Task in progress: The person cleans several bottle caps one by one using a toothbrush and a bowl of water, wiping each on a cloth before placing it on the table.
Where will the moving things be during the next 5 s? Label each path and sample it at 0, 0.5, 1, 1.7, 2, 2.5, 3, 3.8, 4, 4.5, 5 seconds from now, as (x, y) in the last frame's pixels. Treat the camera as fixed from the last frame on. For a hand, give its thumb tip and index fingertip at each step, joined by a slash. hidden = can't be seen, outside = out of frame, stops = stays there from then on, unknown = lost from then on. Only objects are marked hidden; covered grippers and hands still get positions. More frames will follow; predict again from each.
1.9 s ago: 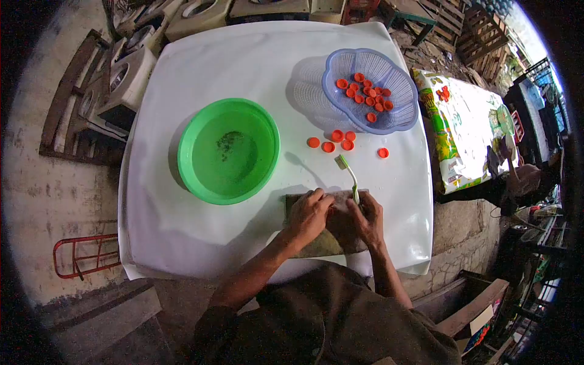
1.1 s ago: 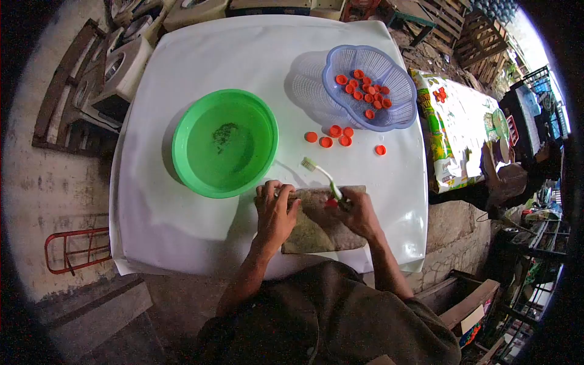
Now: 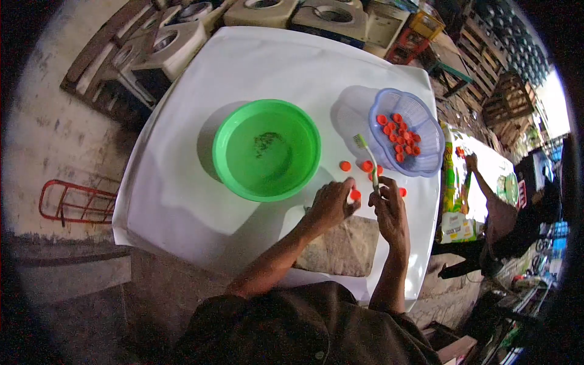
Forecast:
green and white toothbrush: (375, 167) (302, 150) (285, 170) (283, 177) (289, 174) (294, 174) (310, 135) (301, 171) (298, 179) (292, 180) (288, 176)
red bottle cap: (355, 194) (289, 222) (243, 187) (244, 170) (255, 165) (257, 154) (266, 158) (258, 156) (256, 156) (259, 158) (260, 159)
left hand: (358, 202)/(351, 189) (290, 234)/(292, 217) (248, 198)/(245, 176) (244, 175)/(248, 163) (252, 164)/(250, 151) (254, 156)/(257, 145) (270, 163)/(268, 149) (261, 163)/(257, 142) (259, 165)/(253, 147) (255, 160)/(255, 147) (255, 161)/(259, 148)
right hand: (374, 194)/(377, 182) (315, 166)/(314, 156) (304, 181)/(301, 167) (300, 203)/(293, 190) (304, 203)/(298, 192) (310, 201)/(305, 191) (284, 173)/(287, 175) (306, 195)/(309, 197) (310, 200)/(311, 196) (304, 199)/(305, 192) (299, 197)/(300, 187)

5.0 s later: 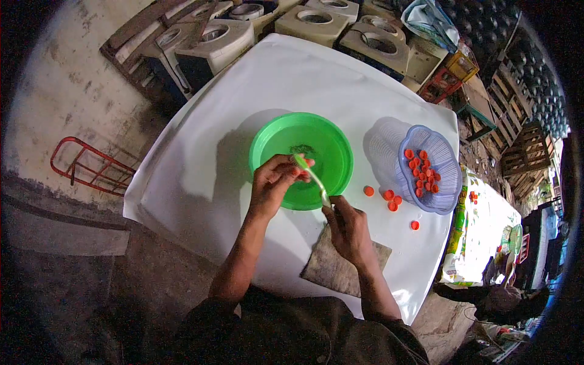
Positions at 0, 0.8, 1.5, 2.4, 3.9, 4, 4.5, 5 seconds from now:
green and white toothbrush: (322, 189) (324, 170) (336, 170) (332, 182) (320, 184) (314, 185) (322, 187) (332, 189)
red bottle cap: (299, 168) (285, 153) (291, 154) (290, 158) (287, 161) (290, 158) (284, 163) (302, 172)
left hand: (295, 169)/(300, 158) (286, 158)/(281, 146) (286, 156)/(290, 144) (287, 167)/(284, 148) (280, 162)/(288, 148) (281, 163)/(288, 149) (286, 164)/(287, 154) (299, 174)/(301, 166)
right hand: (328, 210)/(331, 202) (332, 187)/(333, 182) (341, 197)/(341, 186) (338, 209)/(337, 200) (326, 212)/(324, 194) (321, 211)/(321, 197) (334, 192)/(336, 204) (344, 198)/(346, 189)

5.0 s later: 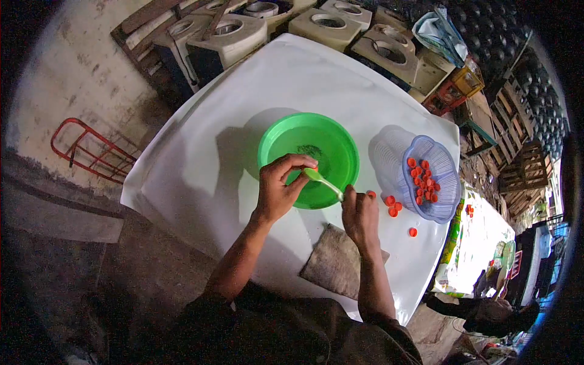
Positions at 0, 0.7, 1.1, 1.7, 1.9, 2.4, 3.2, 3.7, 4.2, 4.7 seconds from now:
red bottle cap: (312, 170) (304, 171) (308, 168) (309, 168) (317, 172) (310, 170) (314, 171) (309, 166) (312, 171) (295, 166)
left hand: (309, 172)/(312, 164) (312, 174)/(312, 167) (308, 171)/(308, 162) (310, 172)/(313, 164) (313, 172)/(317, 166) (308, 171)/(309, 164) (312, 172)/(314, 164) (309, 169)/(303, 156) (311, 175)/(312, 168) (300, 169)/(304, 159)

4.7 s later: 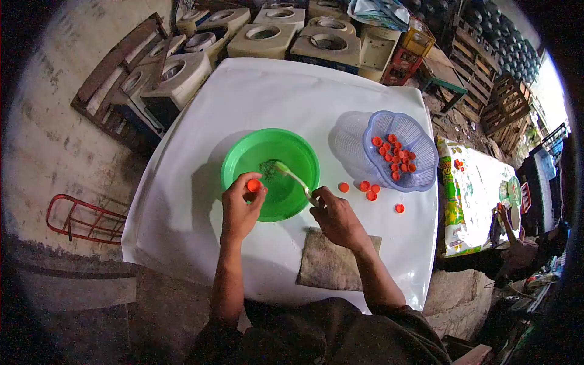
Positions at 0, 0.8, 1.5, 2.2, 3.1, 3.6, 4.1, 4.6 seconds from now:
green and white toothbrush: (306, 189) (317, 171) (303, 202) (342, 189) (369, 250) (370, 246) (373, 248) (378, 250)
red bottle cap: (254, 185) (244, 165) (255, 192) (224, 183) (348, 254) (347, 256) (347, 255) hidden
left hand: (259, 187)/(260, 176) (244, 165)/(252, 157) (270, 204)/(259, 187) (238, 192)/(219, 174) (346, 263)/(351, 252) (344, 262)/(347, 253) (344, 259)/(353, 239) (341, 255)/(348, 251)
right hand: (313, 210)/(316, 197) (323, 201)/(326, 184) (319, 221)/(316, 206) (352, 208)/(353, 196) (369, 263)/(372, 259) stops

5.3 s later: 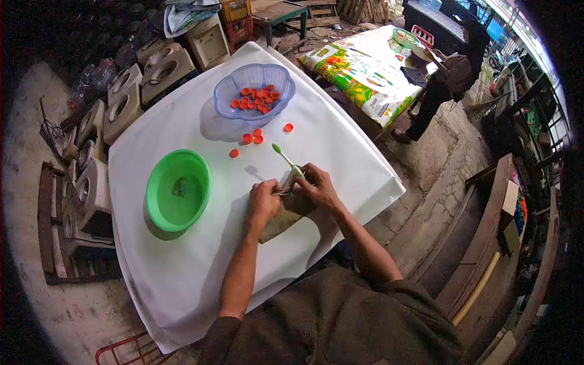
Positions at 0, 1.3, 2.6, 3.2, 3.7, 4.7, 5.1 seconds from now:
green and white toothbrush: (294, 167) (286, 179) (282, 146) (318, 144) (330, 138) (209, 169) (186, 178)
red bottle cap: hidden (270, 193) (254, 196) (252, 123) hidden hidden hidden
red bottle cap: (288, 128) (288, 128) (288, 128) (288, 128) (288, 128) (246, 204) (217, 219)
left hand: (277, 196)/(277, 187) (252, 189)/(240, 184) (257, 200)/(249, 196) (255, 125)/(249, 117) (291, 129)/(281, 125) (250, 209)/(238, 201) (217, 225)/(207, 217)
right hand: (297, 177)/(300, 174) (302, 187)/(296, 178) (292, 161)/(293, 159) (322, 163)/(321, 158) (328, 152)/(327, 156) (228, 167)/(218, 164) (196, 179)/(194, 176)

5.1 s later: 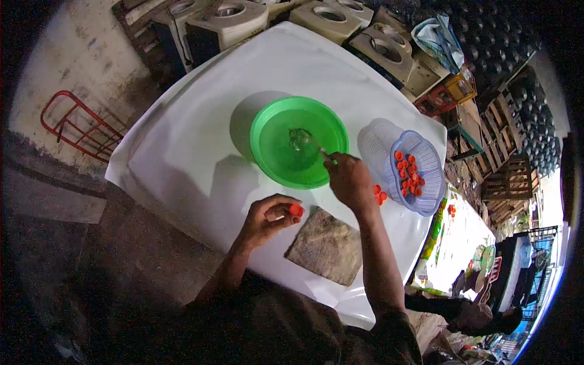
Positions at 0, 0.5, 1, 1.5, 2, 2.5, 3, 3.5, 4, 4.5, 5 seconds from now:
green and white toothbrush: (323, 152) (321, 162) (337, 182) (375, 236) (376, 247) (377, 247) (371, 249) (370, 250) (374, 253) (386, 246) (332, 174)
red bottle cap: (297, 211) (280, 154) (305, 156) (369, 209) (380, 221) (380, 218) (372, 210) (372, 212) (376, 216) (373, 209) (310, 160)
left hand: (295, 219)/(296, 202) (280, 157)/(280, 145) (301, 164)/(302, 144) (362, 218)/(365, 193) (373, 231)/(378, 210) (372, 230)/(380, 206) (366, 224)/(373, 200) (363, 226)/(373, 202) (371, 227)/(376, 204) (372, 211)/(378, 203) (308, 160)/(314, 153)
right hand: (328, 166)/(328, 161) (327, 184)/(334, 176) (335, 202)/(337, 199) (366, 255)/(371, 245) (368, 265)/(373, 256) (369, 263)/(374, 253) (363, 261)/(369, 252) (362, 261)/(368, 253) (365, 264)/(370, 256) (377, 258)/(376, 256) (336, 197)/(338, 190)

